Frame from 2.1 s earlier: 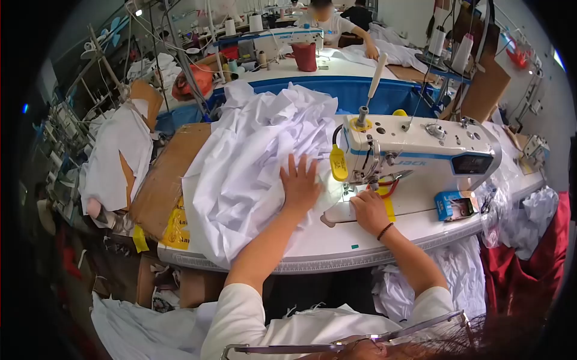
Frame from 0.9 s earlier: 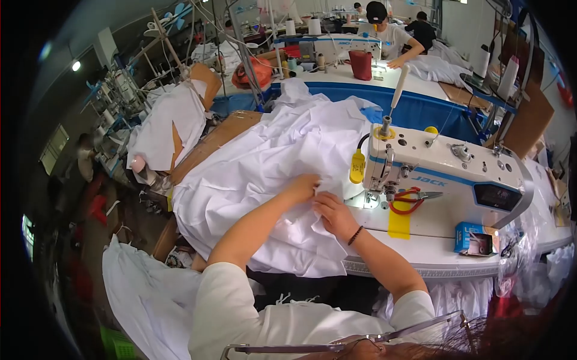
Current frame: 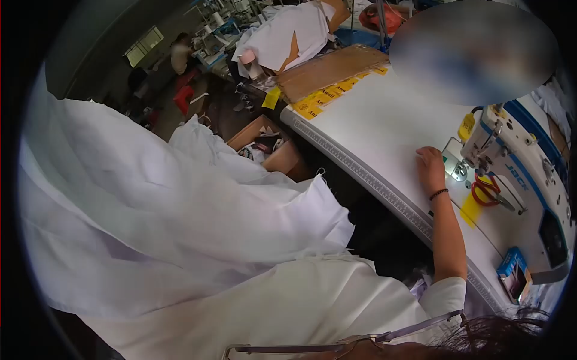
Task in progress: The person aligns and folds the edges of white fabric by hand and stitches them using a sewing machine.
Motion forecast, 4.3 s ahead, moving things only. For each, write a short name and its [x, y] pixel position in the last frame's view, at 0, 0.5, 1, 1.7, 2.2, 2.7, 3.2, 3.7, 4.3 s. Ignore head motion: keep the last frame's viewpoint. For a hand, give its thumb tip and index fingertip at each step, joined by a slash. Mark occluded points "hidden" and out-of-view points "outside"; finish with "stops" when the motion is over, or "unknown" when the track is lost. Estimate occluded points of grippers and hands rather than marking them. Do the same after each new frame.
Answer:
white garment: [153, 211] [187, 156] hidden hidden hidden hidden hidden hidden hidden
white garment: hidden hidden hidden [434, 358] outside [415, 263] [377, 99] [388, 125] [377, 125]
right hand: [420, 160]/[419, 153] [417, 165]/[415, 157] [418, 270]/[426, 259] outside [398, 310]/[397, 310] [355, 289]/[382, 268] [383, 159]/[385, 150] [422, 146]/[422, 145] [399, 228]/[407, 217]

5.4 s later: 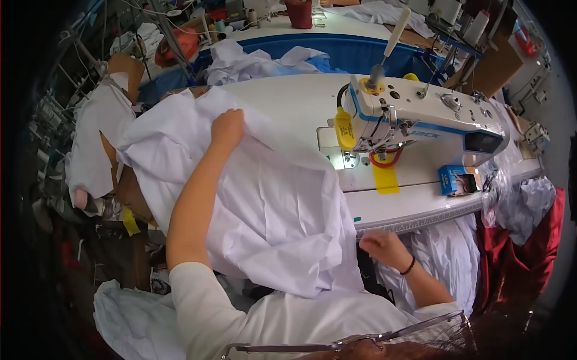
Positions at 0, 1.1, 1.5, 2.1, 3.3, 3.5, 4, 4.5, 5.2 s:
white garment: [248, 198] [237, 193] [239, 200] [236, 200] [235, 203] [234, 202] [233, 214] [225, 215] [228, 221]
left hand: [237, 129]/[243, 119] [285, 151]/[291, 140] [295, 190]/[306, 174] [310, 172]/[309, 164] [328, 163]/[312, 172] [310, 160]/[307, 169] [298, 182]/[308, 176] [302, 185]/[303, 186] [298, 190]/[304, 165]
right hand: [360, 250]/[360, 241] [324, 219]/[326, 193] [353, 269]/[351, 252] [316, 216]/[312, 203] [325, 241]/[316, 215] [333, 241]/[323, 220] [317, 208]/[321, 197] [318, 195]/[322, 191] [315, 196]/[314, 195]

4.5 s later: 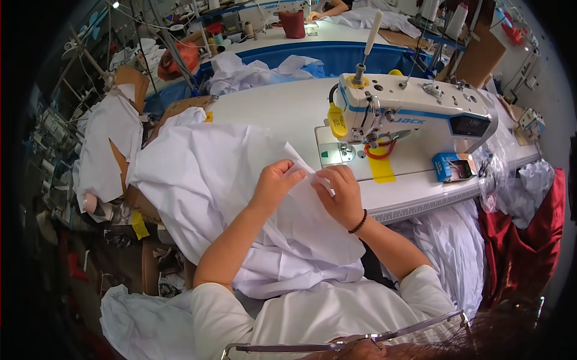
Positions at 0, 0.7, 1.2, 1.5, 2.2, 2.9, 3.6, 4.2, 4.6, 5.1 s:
white garment: [234, 202] [237, 205] [242, 205] [247, 202] [271, 184] [271, 184] [276, 176] [274, 179] [270, 197] [272, 223]
left hand: [303, 172]/[304, 173] [299, 174]/[303, 152] [301, 167]/[302, 165] [245, 156]/[247, 152] [340, 171]/[344, 160] [335, 173]/[345, 160] [338, 169]/[345, 157] [338, 166]/[344, 157] [318, 186]/[318, 170] [237, 187]/[225, 168]
right hand: [317, 181]/[321, 176] [315, 180]/[313, 177] [310, 174]/[311, 172] [279, 200]/[281, 192] [346, 190]/[345, 171] [347, 192]/[349, 170] [347, 185]/[350, 164] [350, 178]/[351, 163] [358, 216]/[360, 197] [365, 283]/[348, 266]

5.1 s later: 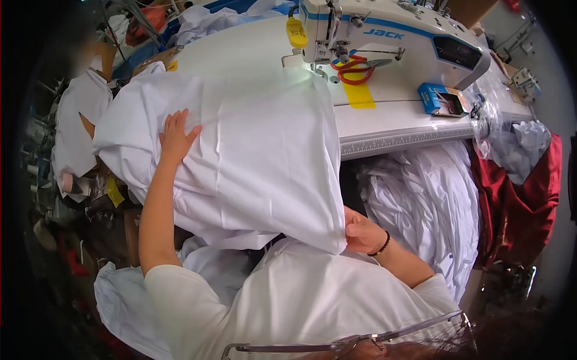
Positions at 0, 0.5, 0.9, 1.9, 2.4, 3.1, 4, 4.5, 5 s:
white garment: [234, 157] [233, 169] [237, 187] [243, 185] [242, 188] [235, 155] [239, 133] stops
left hand: [201, 128]/[188, 110] [227, 139]/[213, 121] [346, 280]/[352, 252] [337, 241]/[340, 235] [335, 247]/[342, 239] [329, 127]/[339, 120] [312, 111]/[324, 108] [312, 114]/[318, 111] [311, 109]/[321, 103]
right hand: [344, 223]/[324, 202] [343, 226]/[325, 216] [357, 229]/[343, 212] [343, 244]/[342, 236] [345, 264]/[339, 256] [355, 241]/[346, 234] [366, 234]/[361, 227] stops

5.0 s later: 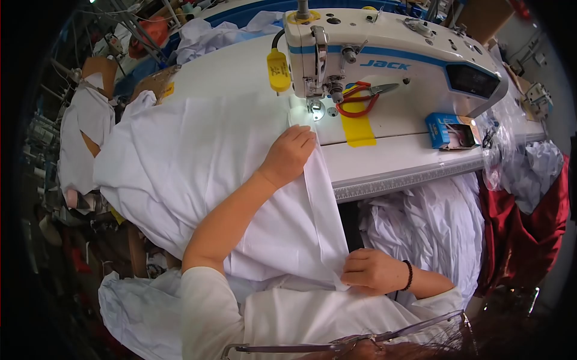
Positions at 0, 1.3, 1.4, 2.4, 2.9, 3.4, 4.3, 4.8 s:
white garment: [221, 180] [224, 169] [223, 171] [223, 157] [218, 165] [218, 153] [216, 138] [209, 149]
left hand: [304, 149]/[314, 142] [296, 151]/[308, 146] [299, 156]/[312, 151] [300, 156]/[311, 151] [314, 183]/[320, 159] [308, 154]/[307, 128] [300, 140]/[306, 121] [290, 125]/[290, 106]
right hand: [352, 287]/[348, 280] [349, 268]/[344, 264] [351, 268]/[347, 264] [335, 224]/[328, 218] [336, 228]/[329, 221] [330, 201]/[326, 193] [319, 159]/[316, 151] [307, 198]/[309, 172]

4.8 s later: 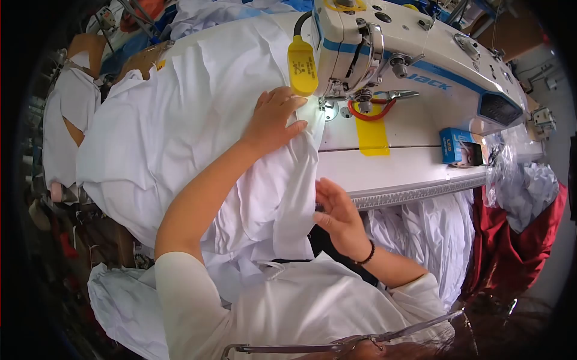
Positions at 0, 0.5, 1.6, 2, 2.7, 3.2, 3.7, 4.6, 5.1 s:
white garment: [203, 148] [209, 175] [229, 220] [238, 257] [237, 244] [233, 247] [231, 240] [224, 183] [220, 162]
left hand: [298, 124]/[300, 102] [248, 168]/[236, 141] [317, 319]/[322, 314] [316, 311]/[332, 289] [328, 302]/[335, 292] [323, 310]/[333, 307] [319, 310]/[328, 305] [309, 171]/[315, 161] [326, 181]/[329, 153]
right hand: [314, 213]/[318, 183] [353, 249]/[344, 249] [342, 301]/[339, 283] [343, 306]/[344, 291] [332, 305]/[336, 293] [333, 317]/[325, 312] [337, 302]/[334, 303] [353, 303]/[347, 298] [347, 288]/[344, 286]

